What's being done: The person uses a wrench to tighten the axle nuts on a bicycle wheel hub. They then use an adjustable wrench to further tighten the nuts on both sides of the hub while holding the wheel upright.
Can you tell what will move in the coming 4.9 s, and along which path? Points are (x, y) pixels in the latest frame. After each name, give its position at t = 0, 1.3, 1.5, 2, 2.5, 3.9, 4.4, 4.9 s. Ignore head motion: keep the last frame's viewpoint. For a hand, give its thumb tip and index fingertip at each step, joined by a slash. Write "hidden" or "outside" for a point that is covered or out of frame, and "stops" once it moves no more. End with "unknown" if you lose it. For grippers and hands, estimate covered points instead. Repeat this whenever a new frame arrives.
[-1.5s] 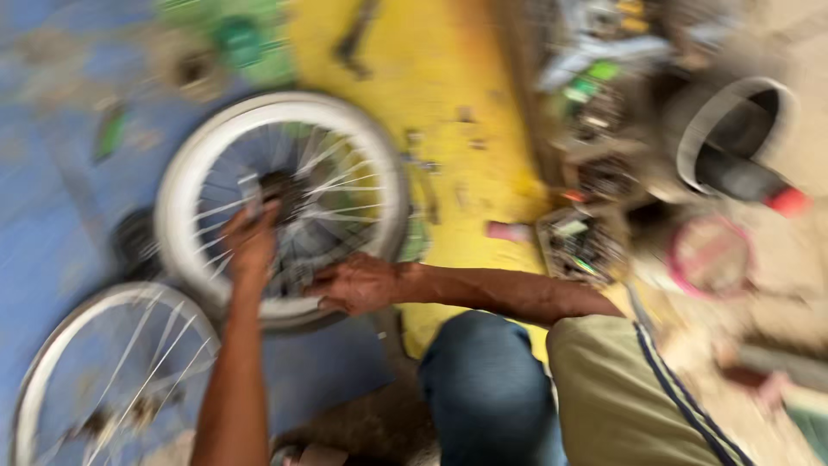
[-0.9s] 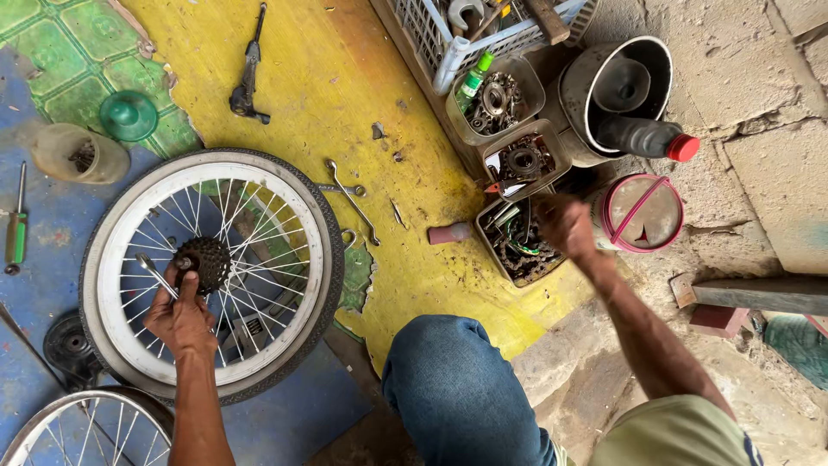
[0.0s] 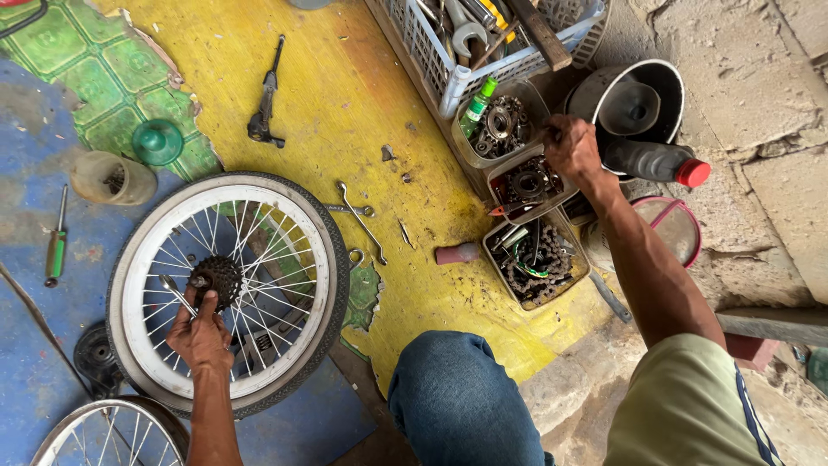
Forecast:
silver open-end wrench: (179, 295) (191, 303) (193, 304) (197, 303) (197, 307) (192, 317) (195, 314) (201, 311)
silver toothed sprocket: (499, 122) hidden hidden (524, 135) hidden hidden (508, 151) (508, 151)
left hand: (215, 294)/(196, 283) (225, 300)/(207, 291) (226, 301)/(207, 292) (229, 300)/(210, 291) (231, 302)/(210, 292) (224, 309)/(207, 302) (227, 307)/(211, 300) (232, 304)/(216, 296)
right hand: (546, 135)/(539, 130) (519, 85)/(506, 86) (499, 98)/(506, 92) (516, 103)/(504, 94) (502, 137)/(490, 128) (490, 168)/(510, 166) (543, 136)/(527, 129) (543, 126)/(539, 137)

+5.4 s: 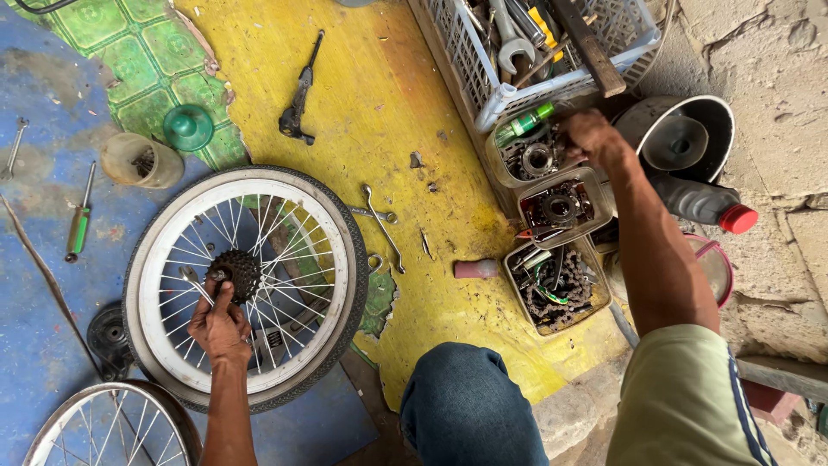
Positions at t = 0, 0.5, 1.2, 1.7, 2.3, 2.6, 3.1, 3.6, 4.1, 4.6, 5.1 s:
silver open-end wrench: (202, 290) (199, 288) (199, 288) (191, 295) (193, 295) (189, 297) (192, 299) stops
left hand: (231, 285)/(218, 275) (229, 285)/(216, 275) (231, 283)/(218, 271) (224, 290)/(210, 277) (226, 291)/(212, 277) (222, 291)/(209, 279) (225, 294)/(213, 279) (225, 294)/(211, 282) stops
right hand: (568, 124)/(554, 127) (566, 131)/(558, 132) (556, 274)/(559, 251) (539, 293)/(550, 273) (541, 271)/(543, 256) (558, 247)/(560, 229) (563, 212)/(558, 206) (563, 202)/(560, 197) (576, 184)/(567, 179) (555, 164)/(551, 156) (562, 153)/(560, 151)

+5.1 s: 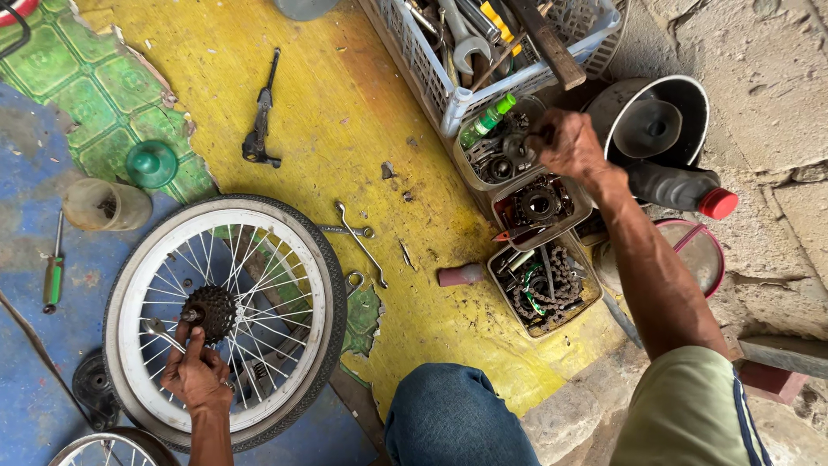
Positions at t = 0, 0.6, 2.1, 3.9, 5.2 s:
silver open-end wrench: (169, 338) (172, 343) (183, 342) (112, 354) (211, 302)
silver toothed sprocket: (519, 148) (503, 154) (521, 152) hidden hidden
left hand: (203, 330)/(189, 319) (206, 334)/(191, 324) (212, 333)/(196, 322) (140, 347)/(133, 339) (235, 300)/(224, 292)
right hand: (541, 141)/(539, 139) (525, 147)/(523, 138) (549, 159)/(554, 146) (337, 340)/(342, 342) (251, 253)/(250, 247)

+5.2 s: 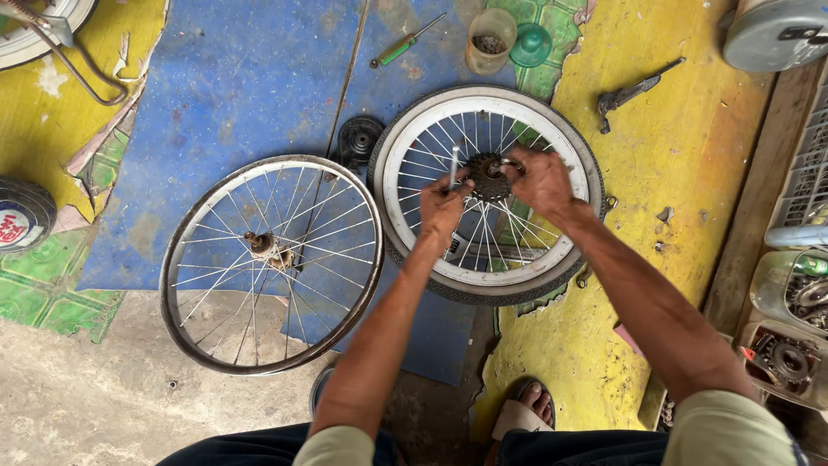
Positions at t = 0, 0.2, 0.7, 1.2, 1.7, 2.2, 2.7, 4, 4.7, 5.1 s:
silver open-end wrench: (454, 170) (471, 169) (469, 171) stops
small axle nut: (503, 164) (501, 164) (490, 166) stops
left hand: (471, 185)/(467, 172) (487, 185)/(483, 169) (488, 175)/(487, 165) (490, 178)/(489, 168) stops
right hand: (513, 167)/(513, 163) (503, 166)/(502, 158) (499, 170)/(493, 160) (502, 175)/(485, 168) (495, 178)/(482, 166) (495, 173)/(482, 169) (490, 176)/(493, 159) (494, 175)/(481, 173) (485, 173)/(496, 169) (500, 177)/(491, 167)

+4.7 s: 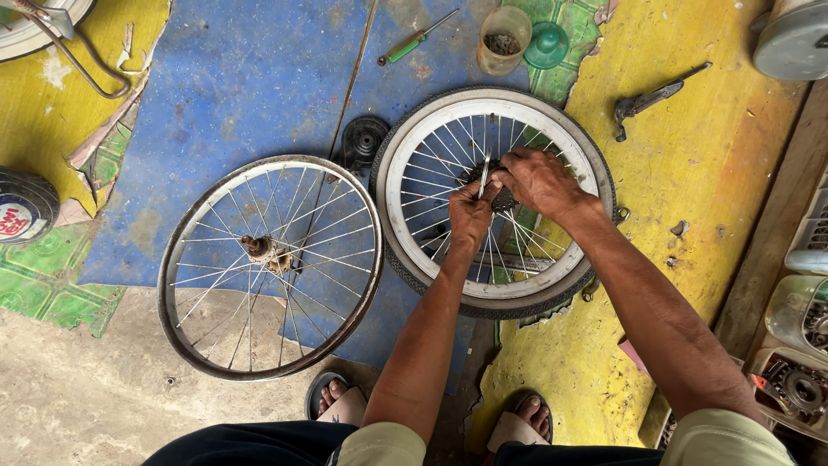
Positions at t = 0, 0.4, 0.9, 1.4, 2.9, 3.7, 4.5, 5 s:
silver open-end wrench: (484, 179) (483, 179) (479, 179) (477, 178) (459, 171) (478, 193) (474, 191) (488, 194)
offset ring spanner: hidden hidden hidden hidden (599, 264) (604, 248) (567, 172) (552, 183)
left hand: (501, 183)/(499, 176) (499, 182)/(499, 175) (497, 182)/(497, 174) (497, 183)/(498, 178) (466, 186)/(472, 181) (482, 201)/(481, 214) (478, 189)/(478, 198) (490, 194)/(493, 201)
right hand: (498, 177)/(510, 173) (513, 182)/(504, 171) (495, 176)/(510, 174) (495, 174)/(512, 176) (593, 166)/(600, 181) (590, 258)/(595, 268) (574, 191)/(570, 191) (565, 195)/(555, 185)

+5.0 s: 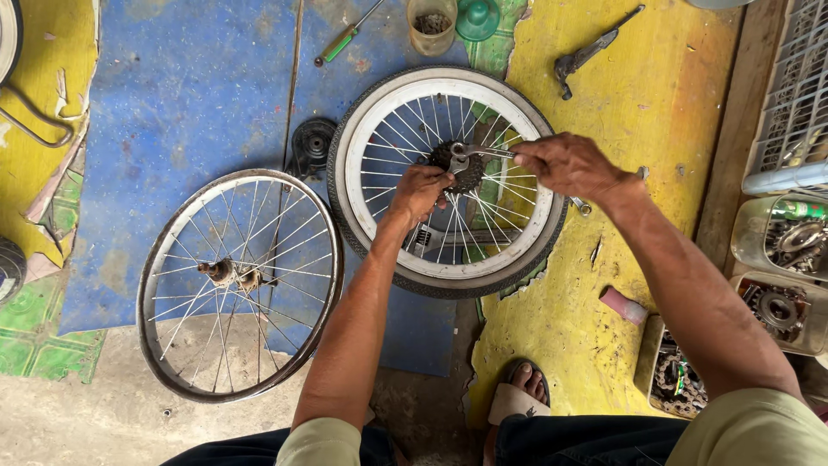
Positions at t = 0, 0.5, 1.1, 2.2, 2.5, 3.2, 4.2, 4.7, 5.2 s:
white bicycle wheel with tire: (448, 180) (448, 180) (448, 180) (448, 180) (448, 180) (424, 153) (318, 160) (334, 163) (437, 149)
silver open-end wrench: (449, 175) (449, 173) (458, 175) hidden hidden hidden hidden hidden (359, 232)
offset ring spanner: (502, 153) (507, 151) (502, 181) (597, 186) (580, 191) (523, 84) (409, 227) (504, 187) (535, 109)
left hand: (450, 174)/(455, 181) (448, 175)/(450, 181) (459, 181)/(462, 189) (459, 159)/(445, 145) (447, 152)/(440, 155) (338, 145)/(345, 157) (309, 185)/(326, 194) (308, 163)/(324, 170) (347, 136)/(358, 157)
right hand: (520, 162)/(510, 154) (525, 158)/(520, 155) (509, 192)/(503, 204) (562, 180)/(572, 195) (554, 191)/(558, 200) (448, 139)/(459, 133) (411, 194)/(406, 228) (490, 181)/(490, 197) (531, 110)/(514, 124)

